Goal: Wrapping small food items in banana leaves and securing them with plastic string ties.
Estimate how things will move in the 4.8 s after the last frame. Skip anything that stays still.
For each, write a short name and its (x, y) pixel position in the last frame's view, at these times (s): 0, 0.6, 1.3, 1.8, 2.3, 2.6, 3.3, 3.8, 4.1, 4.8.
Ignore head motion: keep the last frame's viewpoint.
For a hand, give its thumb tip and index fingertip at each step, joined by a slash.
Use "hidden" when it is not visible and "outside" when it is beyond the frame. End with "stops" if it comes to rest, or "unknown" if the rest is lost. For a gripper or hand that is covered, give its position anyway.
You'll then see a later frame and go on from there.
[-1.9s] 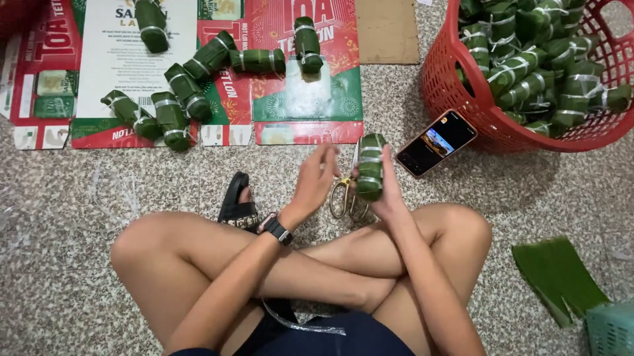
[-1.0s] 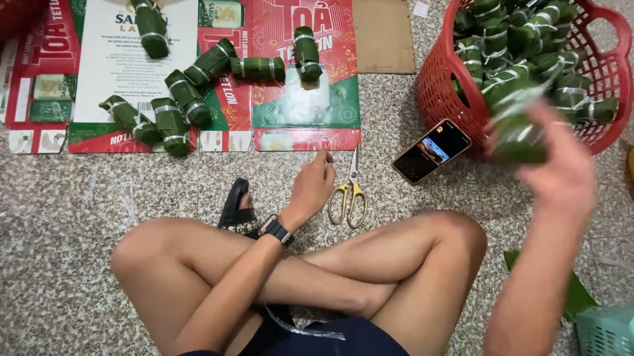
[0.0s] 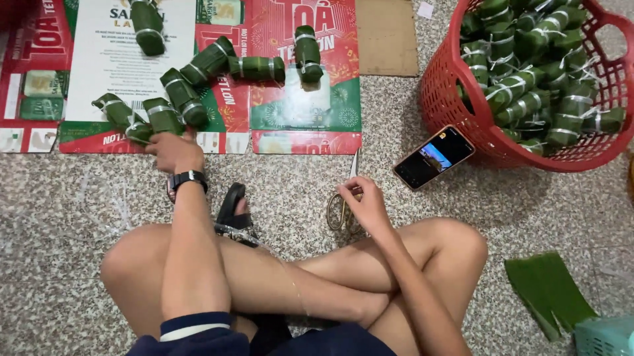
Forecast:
tied banana leaf parcel: (164, 121) (356, 187) (349, 196) (339, 228) (340, 221) (345, 214) (350, 211) (342, 223) (341, 217) (346, 261)
clear plastic string: (293, 277) (247, 243) (292, 267) (301, 271) (290, 264) (319, 227) (351, 202) (345, 204) (353, 200) (335, 242)
left hand: (186, 136)/(155, 142) (351, 211)/(331, 204) (299, 197)/(295, 173) (323, 196)/(322, 177) (324, 209)/(331, 199) (320, 217)/(330, 202) (320, 217)/(326, 183) (322, 201)/(332, 190) (313, 197)/(329, 185) (343, 239)/(338, 243)
right hand: (339, 189)/(343, 190) (340, 182)/(335, 180) (337, 195)/(336, 180) (329, 244)/(335, 213) (341, 230)/(346, 206) (345, 219)/(353, 202) (342, 230)/(348, 197) (335, 248)/(348, 212) (335, 240)/(347, 209) (340, 274)/(327, 236)

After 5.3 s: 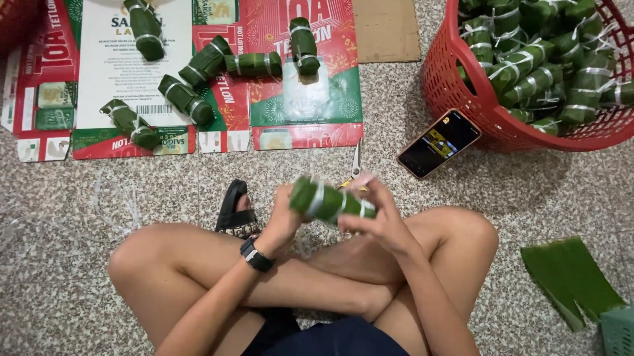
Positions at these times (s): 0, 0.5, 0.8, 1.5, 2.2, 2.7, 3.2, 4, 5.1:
tied banana leaf parcel: (332, 203) (322, 158) (313, 166) (312, 165) (313, 171) (314, 186) (317, 184) (318, 182) (320, 177)
clear plastic string: (342, 201) (319, 159) (312, 167) (312, 166) (313, 172) (317, 174) stops
left hand: (328, 193)/(328, 199) (302, 176)/(305, 179) (305, 169)/(301, 178) (301, 169)/(295, 179) (296, 179)/(298, 183) (309, 182)/(313, 179) (309, 177)/(314, 180) (309, 180)/(314, 176) (320, 174)/(320, 170)
right hand: (335, 223)/(345, 189) (318, 170)/(329, 155) (314, 183)/(319, 166) (313, 179)/(318, 165) (312, 175)/(322, 170) (318, 182)/(320, 180) (312, 177)/(318, 181) (316, 171)/(319, 174) (334, 157)/(335, 169)

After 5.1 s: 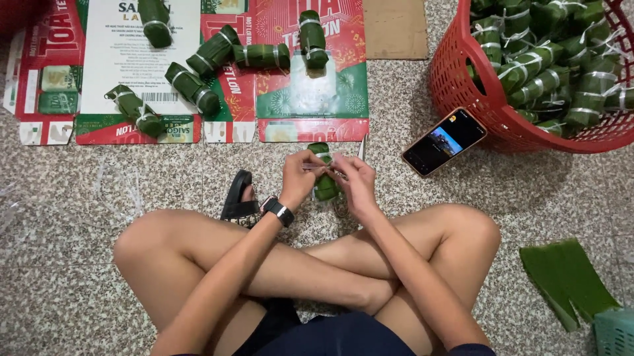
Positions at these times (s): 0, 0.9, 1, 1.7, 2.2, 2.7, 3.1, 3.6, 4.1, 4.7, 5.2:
clear plastic string: (323, 166) (335, 164) (336, 165) (336, 166) (337, 164) (337, 166) (338, 163) (338, 167) (335, 163) (333, 164) (331, 170)
left hand: (323, 168)/(323, 165) (329, 175)/(325, 168) (330, 177)/(326, 170) (322, 177)/(323, 167) (331, 175)/(327, 164) (330, 174)/(326, 166) (331, 166)/(336, 165) (328, 167)/(331, 177) (331, 166)/(332, 170) (328, 167)/(329, 168) (328, 167)/(328, 164)
right hand: (338, 152)/(339, 164) (334, 156)/(336, 160) (336, 157)/(338, 160) (332, 165)/(333, 162) (335, 163)/(336, 161) (337, 161)/(338, 160) (337, 158)/(340, 161) (343, 156)/(345, 160) (337, 163)/(340, 163) (336, 162)/(333, 159) (330, 175)/(333, 178)

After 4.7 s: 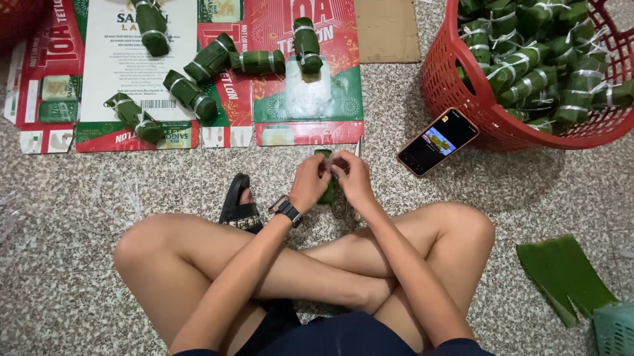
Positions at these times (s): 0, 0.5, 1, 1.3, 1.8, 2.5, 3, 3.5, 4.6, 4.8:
tied banana leaf parcel: (325, 177) (326, 177) (325, 177) (326, 176) (323, 176) (326, 176) (326, 178) (322, 177) (323, 153) (316, 167)
left hand: (325, 169)/(326, 170) (325, 169)/(325, 166) (322, 168)/(325, 167) (321, 167)/(326, 166) (322, 168)/(325, 167) (323, 165)/(322, 168) (325, 174)/(325, 179) (319, 175)/(317, 174) (331, 160)/(316, 162) (322, 170)/(306, 165)
right hand: (333, 164)/(330, 161) (327, 177)/(330, 180) (328, 175)/(329, 170) (325, 171)/(331, 171) (322, 172)/(327, 171) (326, 171)/(329, 165) (333, 163)/(336, 163) (318, 174)/(318, 178) (314, 188)/(317, 195) (320, 170)/(319, 174)

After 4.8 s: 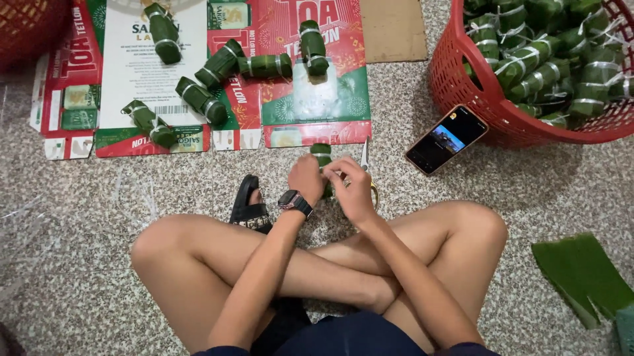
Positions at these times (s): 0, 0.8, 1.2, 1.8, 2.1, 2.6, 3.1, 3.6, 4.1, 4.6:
tied banana leaf parcel: (322, 168) (318, 172) (326, 169) (509, 50) stops
clear plastic string: (327, 172) (317, 170) (324, 167) (506, 45) stops
clear plastic string: hidden (141, 202) (141, 202) (141, 202) (141, 202) (108, 187) (172, 161) (301, 186) (288, 158) (295, 190)
left hand: (329, 172)/(313, 166) (269, 131)/(286, 140) (265, 139)/(278, 150) (243, 138)/(256, 145) (47, 195)/(47, 193) (132, 214)/(127, 209) (198, 184)/(190, 191) (285, 185)/(279, 200) (202, 153)/(205, 157) (288, 174)/(295, 155)
right hand: (324, 171)/(324, 175) (323, 174)/(338, 178) (328, 155)/(327, 170) (404, 147)/(399, 152) (392, 148)/(387, 154) (376, 154)/(371, 163) (341, 170)/(341, 172) (327, 174)/(329, 195) (374, 153)/(374, 166) (315, 183)/(316, 185)

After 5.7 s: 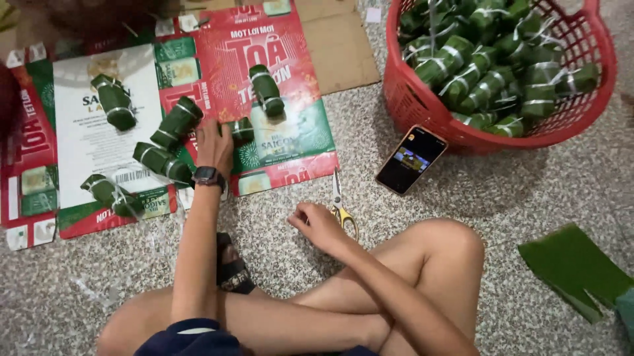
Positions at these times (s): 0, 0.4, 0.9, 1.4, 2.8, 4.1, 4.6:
tied banana leaf parcel: (230, 133) (278, 169) (308, 196) (291, 209) (291, 217) (299, 203) (295, 190)
clear plastic string: (272, 216) (285, 195) (249, 212) (283, 218) (296, 230) (309, 204) (301, 189)
left hand: (224, 134)/(223, 134) (291, 183)/(266, 171) (277, 201)/(289, 208) (283, 213)/(291, 207) (290, 219)/(286, 224) (298, 212)/(294, 221) (288, 198)/(286, 196)
right hand: (290, 221)/(297, 224) (302, 196)/(308, 189) (300, 208)/(306, 192) (295, 225)/(303, 191) (309, 220)/(306, 192) (310, 207)/(313, 189) (297, 194)/(305, 184)

